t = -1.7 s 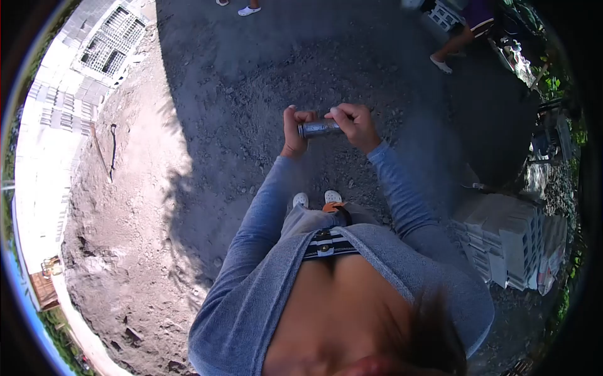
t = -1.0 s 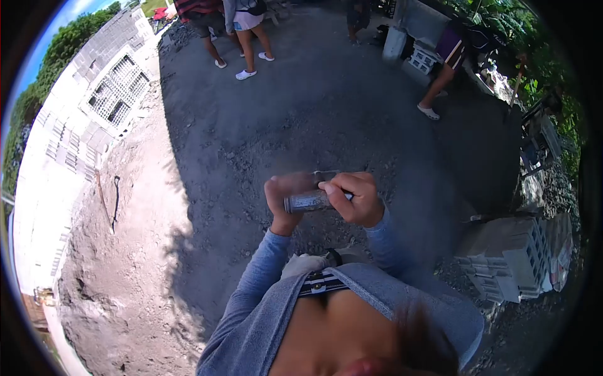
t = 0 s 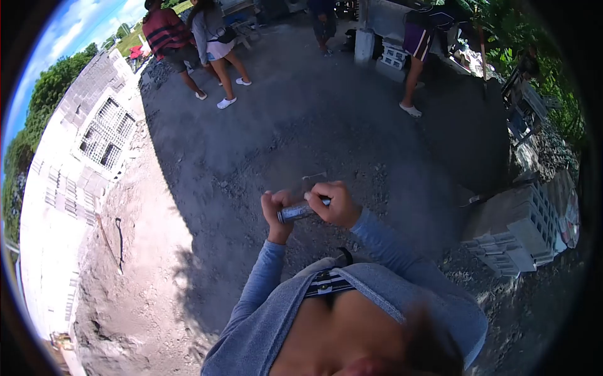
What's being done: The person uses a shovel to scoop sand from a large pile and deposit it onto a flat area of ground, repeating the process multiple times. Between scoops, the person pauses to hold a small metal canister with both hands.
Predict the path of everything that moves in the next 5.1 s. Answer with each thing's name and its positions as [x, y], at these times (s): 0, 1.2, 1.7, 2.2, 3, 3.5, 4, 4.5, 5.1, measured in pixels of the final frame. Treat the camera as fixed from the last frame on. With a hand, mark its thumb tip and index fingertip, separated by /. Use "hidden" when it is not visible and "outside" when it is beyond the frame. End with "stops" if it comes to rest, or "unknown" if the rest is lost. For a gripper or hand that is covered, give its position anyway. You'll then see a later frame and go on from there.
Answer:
metal shovel with D-handle: [303, 202] [305, 219] [308, 243] [317, 292] [318, 373] outside outside outside outside
left hand: [265, 192]/[280, 209] [262, 222]/[278, 237] [282, 261]/[303, 256] [322, 338]/[319, 334] outside outside outside outside outside
right hand: [312, 198]/[315, 201] [303, 236]/[306, 236] [318, 299]/[321, 289] [321, 323]/[327, 319] [273, 368]/[277, 369] outside outside outside outside

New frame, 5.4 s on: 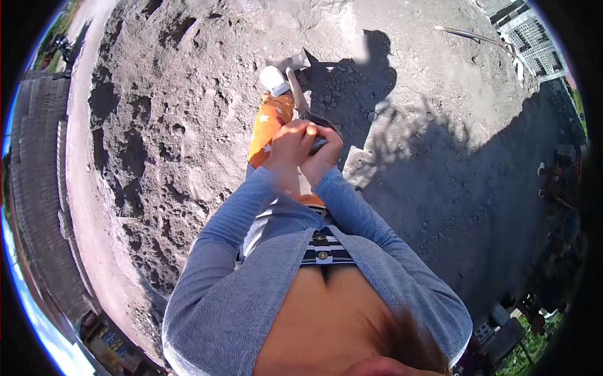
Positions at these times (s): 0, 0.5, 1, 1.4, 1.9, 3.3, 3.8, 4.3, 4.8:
metal shovel with D-handle: [301, 102] [290, 57] [311, 92] [313, 101] [311, 118] [374, 164] [331, 154] [229, 56] [239, 75]
left hand: [312, 126]/[310, 129] [282, 80]/[286, 90] [323, 127]/[322, 127] [287, 72]/[293, 85] [304, 78]/[303, 88] [389, 159]/[387, 162] [339, 167]/[338, 170] [212, 53]/[219, 50] [220, 66]/[225, 65]
right hand: [323, 128]/[316, 126] [287, 93]/[289, 94] [341, 155]/[340, 155] [359, 159]/[358, 159] [346, 195]/[345, 195] [355, 285]/[353, 286] [371, 257]/[370, 258] [294, 78]/[293, 78] [308, 111]/[308, 112]

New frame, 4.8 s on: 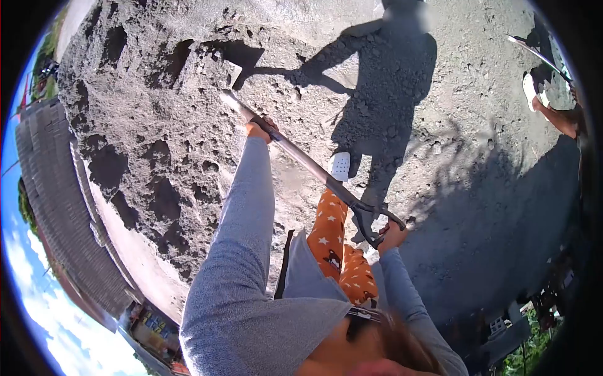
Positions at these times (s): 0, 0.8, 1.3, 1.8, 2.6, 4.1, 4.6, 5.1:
metal shovel with D-handle: [292, 150] [445, 331] [416, 340] [361, 343] [325, 284] [182, 288] [183, 219] [243, 140]
left hand: [254, 119]/[263, 119] [458, 344]/[452, 347] [435, 323]/[434, 329] [331, 311]/[341, 318] [310, 249]/[320, 251] [238, 338]/[238, 322] [251, 271]/[252, 261] [222, 221]/[229, 212]
right hand: [391, 219]/[392, 221] [359, 338]/[357, 339] [372, 361]/[372, 360] [398, 356]/[399, 353] [407, 348]/[396, 353] [282, 289]/[259, 285] [280, 243]/[262, 240] [340, 199]/[326, 204]

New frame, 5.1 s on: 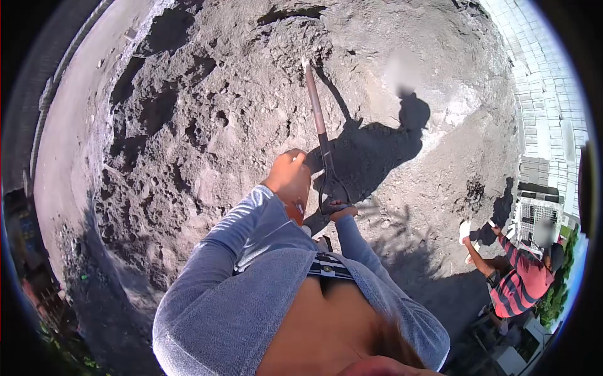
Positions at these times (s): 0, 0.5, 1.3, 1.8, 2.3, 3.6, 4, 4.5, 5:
metal shovel with D-handle: [319, 122] [318, 108] [329, 270] [346, 350] [368, 368] [329, 371] [310, 357] [341, 300] [357, 269]
left hand: [303, 156]/[303, 155] [291, 81]/[305, 95] [323, 220]/[325, 229] [359, 319]/[359, 325] [387, 361]/[379, 359] [319, 348]/[321, 343] [301, 333]/[308, 327] [341, 300]/[344, 292] [357, 296]/[354, 289]
right hand: [351, 203]/[342, 201] [361, 199]/[353, 201] [343, 334]/[338, 334] outside outside outside outside [352, 324]/[351, 325] [360, 284]/[356, 282]

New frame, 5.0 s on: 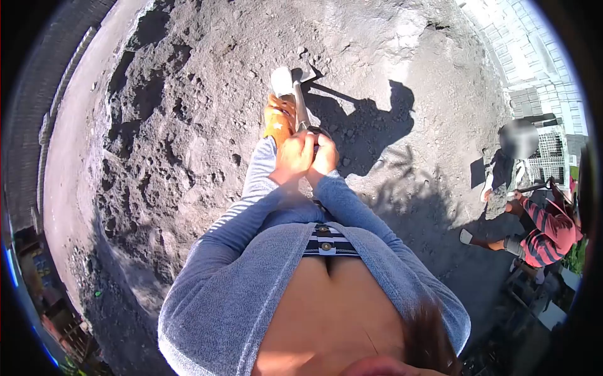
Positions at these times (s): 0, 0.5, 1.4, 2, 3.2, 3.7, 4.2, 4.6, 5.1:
metal shovel with D-handle: [301, 105] [315, 93] [315, 101] [315, 125] [382, 305] [391, 328] [421, 351] [415, 339] [363, 343]
left hand: [311, 136]/[311, 140] [325, 110]/[328, 110] [289, 82]/[301, 94] [305, 109]/[310, 113] [385, 262]/[385, 267] [402, 301]/[397, 303] [435, 356]/[428, 355] [424, 351]/[415, 353] [363, 335]/[366, 338]
right hand: [317, 133]/[311, 132] [332, 112]/[329, 112] [355, 143]/[358, 144] [332, 218]/[330, 224] [376, 367]/[373, 367] [353, 373]/[352, 373] [353, 360]/[350, 357] [334, 362]/[331, 360] outside/[382, 375]

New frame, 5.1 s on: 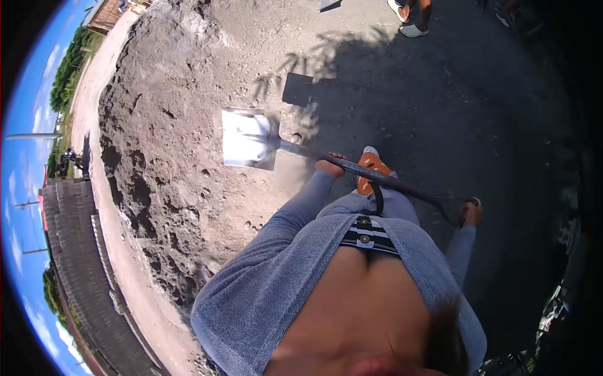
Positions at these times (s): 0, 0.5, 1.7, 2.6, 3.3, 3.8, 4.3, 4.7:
metal shovel with D-handle: [334, 162] [228, 182] [129, 140] [122, 135] [178, 134] [170, 136] [177, 147] [198, 149]
left hand: [326, 155]/[330, 154] [218, 187]/[218, 184] [130, 138]/[135, 141] [119, 145]/[123, 143] [163, 134]/[169, 137] [167, 137]/[173, 132] [181, 143]/[182, 142] [195, 131]/[196, 129]
right hand: [465, 202]/[467, 197] [313, 123]/[313, 121] [137, 140]/[135, 143] [122, 141]/[122, 142] [189, 136]/[189, 137] [177, 139]/[179, 139] [189, 165]/[192, 165] [225, 174]/[233, 176]

